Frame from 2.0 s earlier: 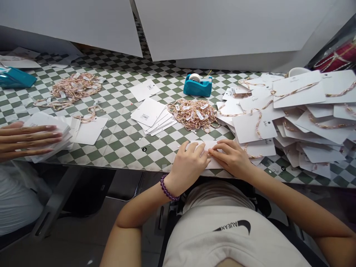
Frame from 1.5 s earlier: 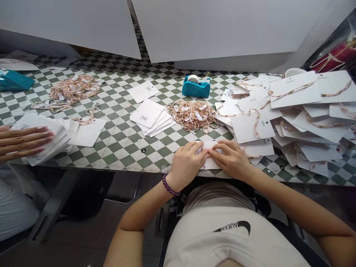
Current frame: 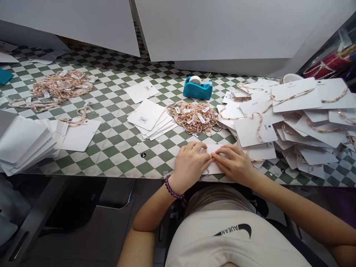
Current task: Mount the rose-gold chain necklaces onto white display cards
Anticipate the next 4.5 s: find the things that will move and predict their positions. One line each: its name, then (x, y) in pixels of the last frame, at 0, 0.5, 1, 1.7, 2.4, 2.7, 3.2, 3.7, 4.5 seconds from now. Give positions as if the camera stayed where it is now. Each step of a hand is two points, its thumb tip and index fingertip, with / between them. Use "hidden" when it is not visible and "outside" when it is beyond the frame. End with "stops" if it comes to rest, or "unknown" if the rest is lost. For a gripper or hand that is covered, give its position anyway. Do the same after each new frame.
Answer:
piece of clear tape: hidden hidden hidden hidden hidden hidden (211, 87) (210, 90) (222, 149)
right hand: (217, 160)/(210, 156) (208, 93)/(208, 83) unknown

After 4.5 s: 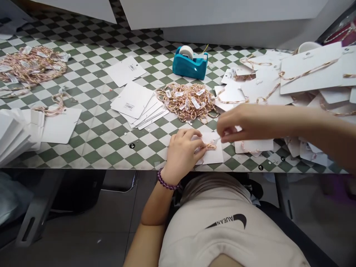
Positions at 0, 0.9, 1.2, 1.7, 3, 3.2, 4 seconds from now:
piece of clear tape: (216, 138) (202, 140) (203, 139) (209, 141) (206, 140) stops
right hand: (221, 137)/(228, 134) (212, 150)/(208, 150) (208, 150)/(209, 148) (210, 148)/(211, 134) (210, 145)/(208, 141) (208, 145)/(206, 136) (206, 145)/(205, 140)

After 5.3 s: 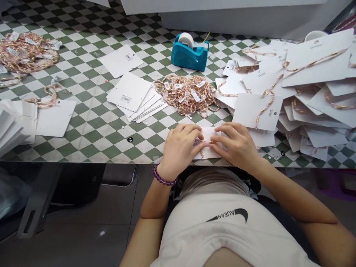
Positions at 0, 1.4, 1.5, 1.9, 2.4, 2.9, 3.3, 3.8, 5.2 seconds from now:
left hand: (205, 143)/(201, 141) (191, 126)/(193, 127) (191, 126)/(193, 128) (191, 125)/(193, 128) (191, 126)/(192, 128) (192, 126)/(193, 129) (194, 128)/(193, 132) (199, 139)/(196, 131) (192, 133)/(196, 129)
right hand: (211, 143)/(212, 141) (205, 144)/(206, 143) (204, 143)/(206, 141) (205, 143)/(206, 142) (206, 143)/(207, 134) (209, 145)/(208, 136) (210, 147)/(208, 143) (210, 153)/(208, 147) (215, 144)/(214, 139)

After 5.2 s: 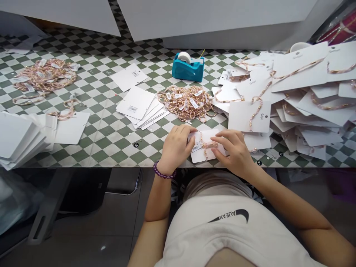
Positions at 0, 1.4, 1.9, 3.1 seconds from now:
white display card: (207, 145) (241, 88) stops
rose-gold chain necklace: (207, 145) (262, 94) stops
left hand: (192, 136)/(195, 133) (179, 131)/(188, 127) (178, 131)/(188, 128) (182, 131)/(190, 129)
right hand: (214, 146)/(212, 141) (308, 108)/(337, 83) (215, 106)/(208, 94) (187, 97)/(179, 90)

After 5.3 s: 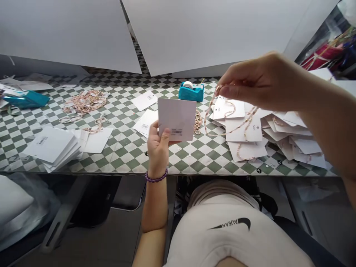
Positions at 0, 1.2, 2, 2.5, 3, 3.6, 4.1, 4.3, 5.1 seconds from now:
rose-gold chain necklace: (210, 108) (219, 136) (217, 148) (217, 150) (222, 146) (218, 135) (209, 139) (208, 137) (208, 140)
white display card: (177, 119) (196, 135) (198, 141) (197, 142) (201, 137) (202, 137) (202, 142) stops
left hand: (167, 127)/(164, 122) (195, 141)/(174, 120) (195, 140)/(192, 139) (198, 141)/(192, 138) (190, 137)/(194, 137) (193, 138)/(198, 136) (198, 137)/(199, 134) (201, 139)/(199, 134) (196, 139)/(199, 136)
right hand: (220, 90)/(217, 95) (223, 130)/(224, 133) (207, 135)/(202, 138) (209, 138)/(200, 139) (223, 138)/(208, 128) (222, 129)/(200, 115) (203, 115)/(196, 109) (202, 120)/(194, 114) (204, 125)/(215, 128)

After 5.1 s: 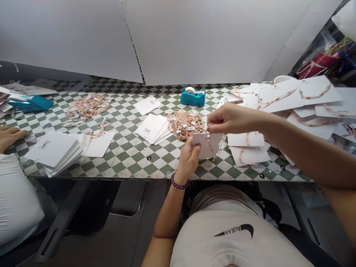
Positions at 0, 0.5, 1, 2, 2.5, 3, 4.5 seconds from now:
rose-gold chain necklace: (212, 145) (212, 145) (208, 151) (210, 143) (211, 145) (212, 156) (211, 158)
white display card: (206, 145) (209, 145) (208, 145) (209, 144) (208, 145) (209, 147) (214, 152)
left hand: (199, 144)/(202, 141) (198, 143)/(204, 138) (196, 141)/(203, 138) (197, 149)/(201, 140) (206, 145)/(204, 139) (205, 144)/(204, 138) (200, 142)/(200, 134)
right hand: (208, 130)/(219, 133) (204, 122)/(204, 130) (199, 116)/(199, 119) (228, 119)/(202, 119) (207, 109)/(194, 106) (210, 110)/(204, 106) (218, 153)/(223, 147)

